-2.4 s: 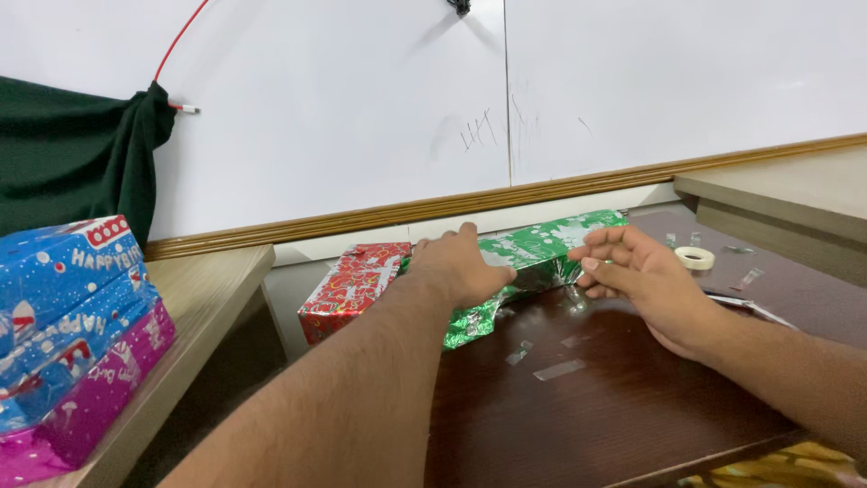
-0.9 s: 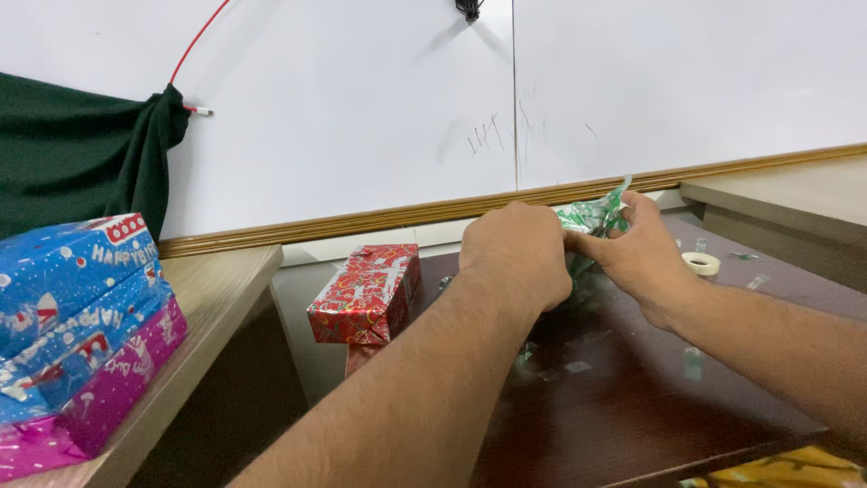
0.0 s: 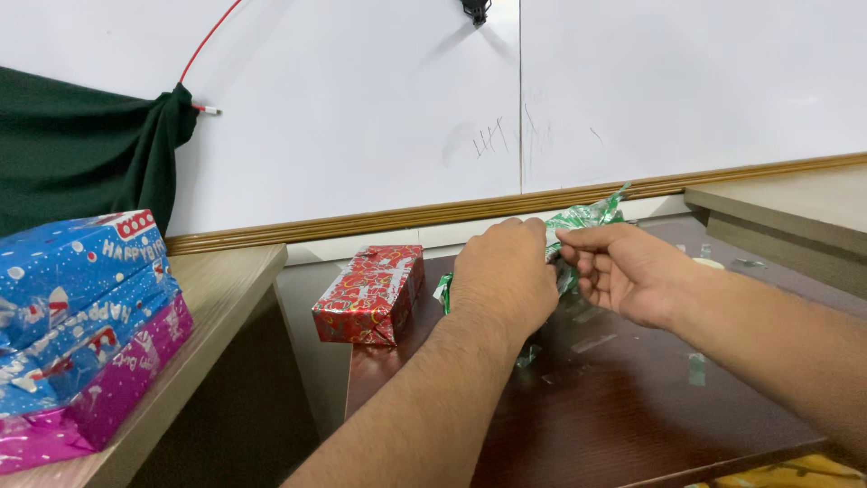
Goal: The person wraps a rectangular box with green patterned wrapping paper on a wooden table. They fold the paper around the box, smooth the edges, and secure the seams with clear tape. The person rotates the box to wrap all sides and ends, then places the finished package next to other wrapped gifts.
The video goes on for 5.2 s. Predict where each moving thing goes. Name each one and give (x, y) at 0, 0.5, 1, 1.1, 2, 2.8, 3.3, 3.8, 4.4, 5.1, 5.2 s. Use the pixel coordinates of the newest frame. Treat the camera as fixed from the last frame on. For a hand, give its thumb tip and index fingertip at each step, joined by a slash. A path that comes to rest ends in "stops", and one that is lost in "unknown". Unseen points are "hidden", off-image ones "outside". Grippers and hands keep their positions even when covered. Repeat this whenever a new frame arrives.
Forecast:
box in green patterned wrapping paper: (555, 252) (553, 252) (550, 252) (549, 251) (548, 265) stops
left hand: (546, 273)/(530, 251) (541, 276)/(534, 246) (539, 283)/(521, 257) (537, 283)/(520, 255) (515, 267)/(530, 242) (504, 277)/(521, 240) stops
right hand: (564, 235)/(573, 244) (563, 244)/(561, 256) (559, 248)/(561, 258) (559, 248)/(559, 260) (553, 293)/(559, 302) (609, 339)/(599, 335) (616, 340)/(610, 341) (614, 345)/(605, 336) (594, 331)/(601, 331) stops

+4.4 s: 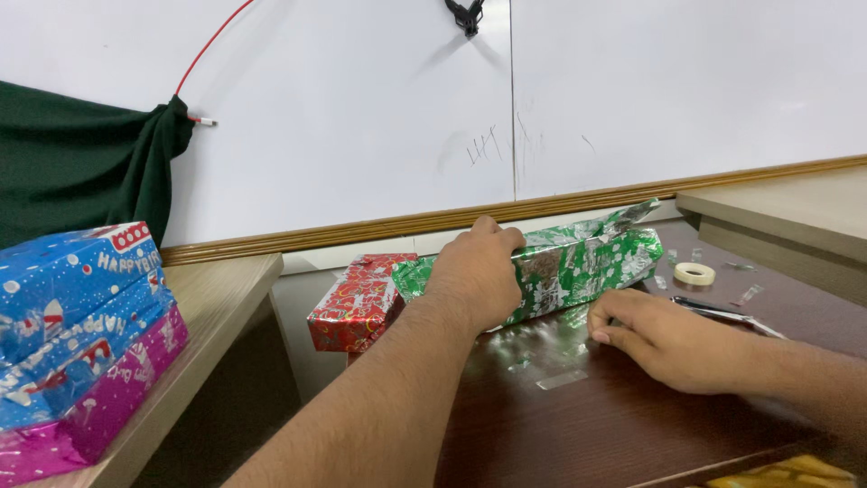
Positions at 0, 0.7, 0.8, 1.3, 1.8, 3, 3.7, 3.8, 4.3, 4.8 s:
piece of clear tape: (585, 347) (585, 347) (585, 347) (585, 347) (585, 347) (588, 348) (587, 340) (586, 337) (582, 335) (577, 332)
right hand: (590, 337)/(597, 337) (594, 341)/(597, 339) (595, 340)/(599, 337) (617, 330)/(615, 335) (601, 336)/(606, 337) (600, 343)/(607, 346) (592, 331)/(593, 335) (592, 331)/(586, 329) (588, 326)/(578, 321) (584, 306)/(575, 309)

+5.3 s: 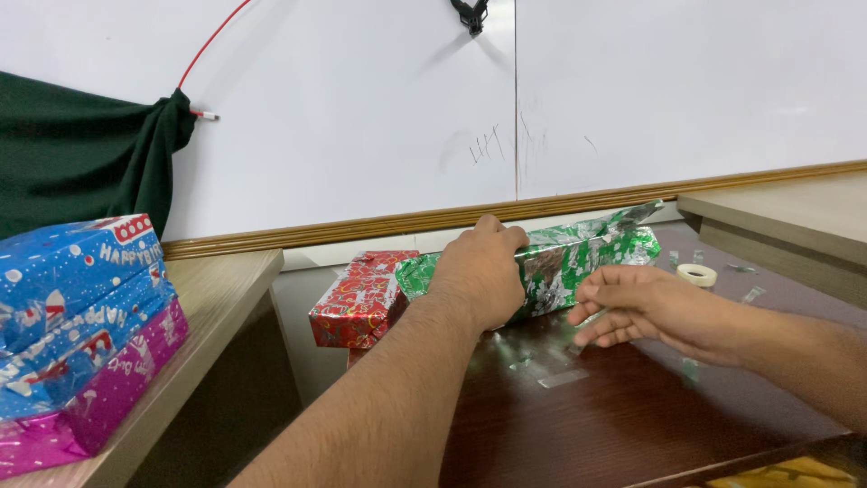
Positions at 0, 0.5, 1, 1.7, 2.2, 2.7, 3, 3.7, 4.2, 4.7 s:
box in green patterned wrapping paper: (539, 271) (539, 272) (551, 269) (550, 308) stops
piece of clear tape: (580, 312) (585, 346) (586, 351) (592, 242) (573, 249) (569, 255) (586, 243) (590, 249) (573, 246) (566, 254)
left hand: (503, 279)/(519, 245) (503, 280)/(519, 246) (529, 279)/(527, 250) (540, 282)/(545, 251) (547, 285)/(543, 234) (552, 288)/(560, 239) (554, 287)/(550, 267) stops
right hand: (585, 290)/(581, 304) (585, 348)/(574, 318) (593, 356)/(578, 330) (605, 234)/(600, 232) (580, 247)/(594, 226) (575, 258)/(597, 226) (588, 246)/(599, 228) (600, 244)/(604, 220) (578, 243)/(592, 213) (566, 255)/(587, 226)

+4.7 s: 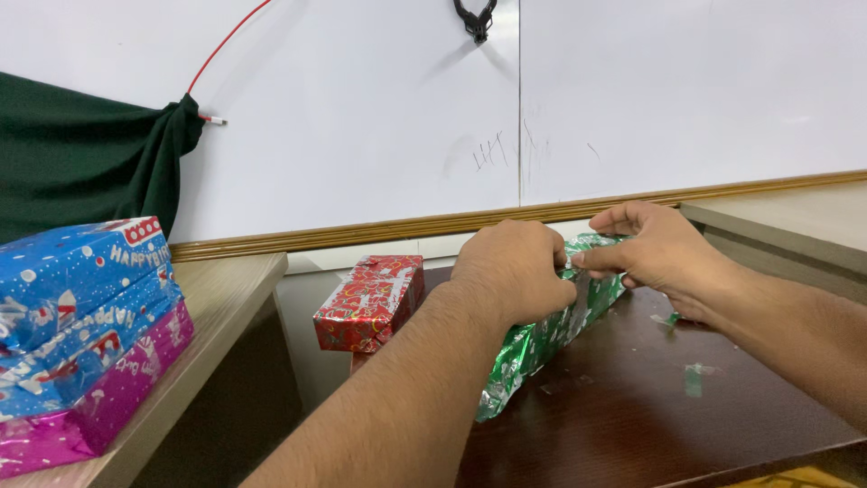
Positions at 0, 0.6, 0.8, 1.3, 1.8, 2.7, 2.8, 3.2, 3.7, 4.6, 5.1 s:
box in green patterned wrapping paper: (555, 314) (555, 314) (556, 314) (555, 317) (553, 318) (553, 317) (553, 317) (553, 314) (558, 266) (567, 263) (573, 284)
piece of clear tape: (573, 260) (586, 262) (590, 268) (586, 273) hidden hidden hidden hidden hidden hidden hidden
left hand: (558, 295)/(553, 276) (564, 292)/(565, 261) (565, 291)/(563, 264) (562, 294)/(563, 271) (566, 294)/(567, 269) (566, 291)/(564, 265) (565, 292)/(564, 261) (568, 291)/(538, 253) (544, 229)/(520, 247) (524, 242)/(526, 267) (486, 252)/(492, 278)
right hand: (573, 261)/(593, 232) (589, 260)/(597, 237) (586, 266)/(595, 237) (582, 268)/(584, 241) (591, 308)/(576, 251) (585, 299)/(573, 248) (580, 298)/(567, 242) (589, 300)/(576, 247) (631, 245)/(625, 250) (593, 243)/(579, 262) (602, 257)/(584, 277)

